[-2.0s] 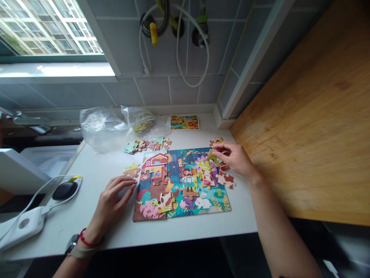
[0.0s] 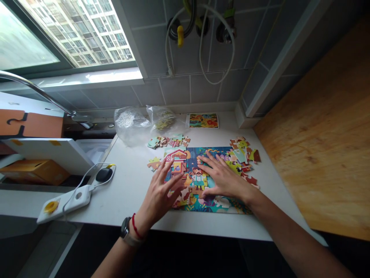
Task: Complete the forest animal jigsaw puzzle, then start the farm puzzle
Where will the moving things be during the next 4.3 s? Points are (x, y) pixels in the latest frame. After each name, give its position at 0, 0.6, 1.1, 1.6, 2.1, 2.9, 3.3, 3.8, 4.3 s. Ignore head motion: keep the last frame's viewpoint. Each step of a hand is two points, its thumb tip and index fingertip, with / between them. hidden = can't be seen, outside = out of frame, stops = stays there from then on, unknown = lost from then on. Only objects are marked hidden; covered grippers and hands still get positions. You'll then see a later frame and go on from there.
left hand: (179, 186)/(185, 175) (185, 176)/(188, 173) (186, 176)/(187, 172) (186, 177)/(186, 173) (187, 178)/(187, 171) (186, 177)/(188, 174) (184, 180)/(187, 174) (176, 201)/(177, 182) (174, 207)/(174, 192)
right hand: (200, 197)/(194, 167) (199, 198)/(194, 170) (198, 197)/(195, 169) (198, 197)/(195, 169) (196, 195)/(192, 168) (197, 184)/(192, 178) (198, 184)/(191, 179) (199, 180)/(192, 174) (196, 189)/(189, 176)

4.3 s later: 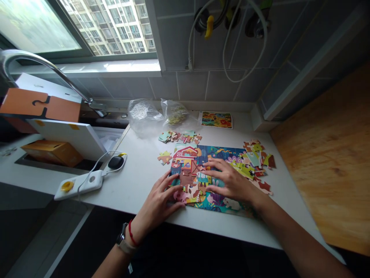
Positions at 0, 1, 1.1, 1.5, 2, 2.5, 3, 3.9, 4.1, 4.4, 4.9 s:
brown-and-white cow-spotted puzzle piece: (192, 193) (197, 196) (200, 189) (204, 201) (200, 200) (233, 202) (263, 197) hidden hidden hidden (262, 185)
left hand: (182, 202)/(183, 187) (180, 204)/(182, 187) (179, 204)/(181, 185) (174, 201)/(178, 190) (172, 201)/(176, 190) (172, 203)/(176, 191) (173, 204)/(178, 193) (189, 198)/(194, 188) (200, 199)/(204, 184) (202, 193)/(206, 182) (203, 193)/(205, 183)
right hand: (206, 187)/(200, 173) (202, 204)/(198, 188) (206, 198)/(204, 184) (210, 211)/(207, 195) (205, 210)/(202, 192) (236, 211)/(239, 196) (265, 198)/(262, 182) (227, 189)/(221, 172) (224, 190)/(217, 173) (223, 191)/(216, 169) (222, 190)/(216, 170)

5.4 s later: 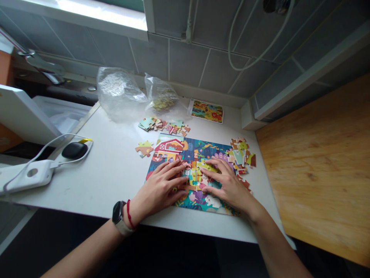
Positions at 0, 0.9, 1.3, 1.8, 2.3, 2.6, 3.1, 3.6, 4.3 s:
right hand: (202, 187)/(199, 170) (202, 182)/(197, 171) (203, 183)/(198, 170) (206, 177)/(202, 165) (205, 168)/(200, 156) (204, 170)/(200, 158) (204, 176)/(198, 163) (201, 177)/(197, 168) (200, 175)/(196, 170)

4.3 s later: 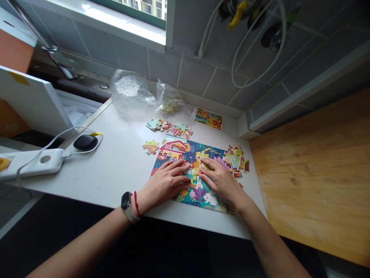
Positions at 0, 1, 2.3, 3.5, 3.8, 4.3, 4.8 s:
brown puzzle piece with green stripe: (245, 164) (245, 164) (245, 164) (245, 164) (245, 164) (245, 164) (239, 174)
left hand: (187, 186)/(190, 181) (151, 198)/(158, 185) (149, 194)/(154, 185) (148, 195)/(152, 191) (149, 198)/(153, 189) (145, 192)/(151, 190) (149, 193)/(153, 191)
right hand: (200, 174)/(196, 171) (211, 187)/(209, 175) (192, 189)/(193, 175) (247, 182)/(245, 180) (239, 196)/(243, 188) (245, 168)/(241, 155) (244, 173)/(243, 173)

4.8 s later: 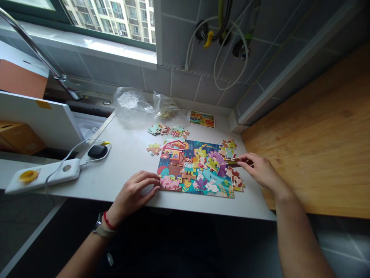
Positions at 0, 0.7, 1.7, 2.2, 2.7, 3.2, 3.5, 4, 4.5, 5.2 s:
brown puzzle piece with green stripe: (233, 162) (185, 184) (184, 183) (185, 183) (187, 183) stops
pink and reddish-brown puzzle piece: (234, 175) (234, 175) (234, 175) (234, 175) (234, 175) (234, 175) (234, 175) (233, 168) (225, 158) (198, 152)
left hand: (157, 186)/(161, 184) (159, 188)/(162, 187) (159, 189)/(163, 185) (158, 191)/(165, 187) (159, 187)/(162, 182) (161, 191)/(163, 179) (160, 188)/(163, 176) (160, 187)/(163, 176) (160, 187)/(162, 178) (159, 186)/(162, 180)
right hand: (237, 161)/(237, 161) (190, 185)/(186, 178) (186, 192)/(179, 180) (186, 196)/(183, 177) (187, 196)/(183, 179) (183, 198)/(183, 177) (209, 186)/(214, 169) (230, 172)/(231, 165) (225, 154)/(224, 155) (195, 148)/(194, 149)

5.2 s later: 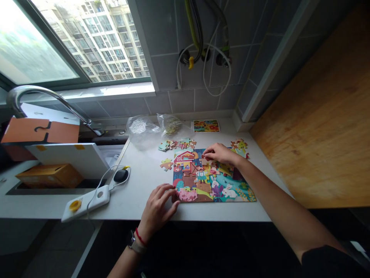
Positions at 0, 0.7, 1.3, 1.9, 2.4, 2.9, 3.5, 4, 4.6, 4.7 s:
pink and reddish-brown puzzle piece: (207, 160) (222, 168) stops
lime-green patterned puzzle piece: hidden hidden hidden (239, 170) (243, 170) (232, 175) (216, 181) stops
right hand: (204, 157)/(203, 158) (221, 165)/(219, 166) (222, 160)/(222, 162) (239, 174)/(236, 165) (242, 174)/(237, 164) (235, 181)/(229, 176) (221, 185)/(214, 184) (222, 185)/(215, 174) (221, 187)/(219, 177) (223, 184)/(221, 174)

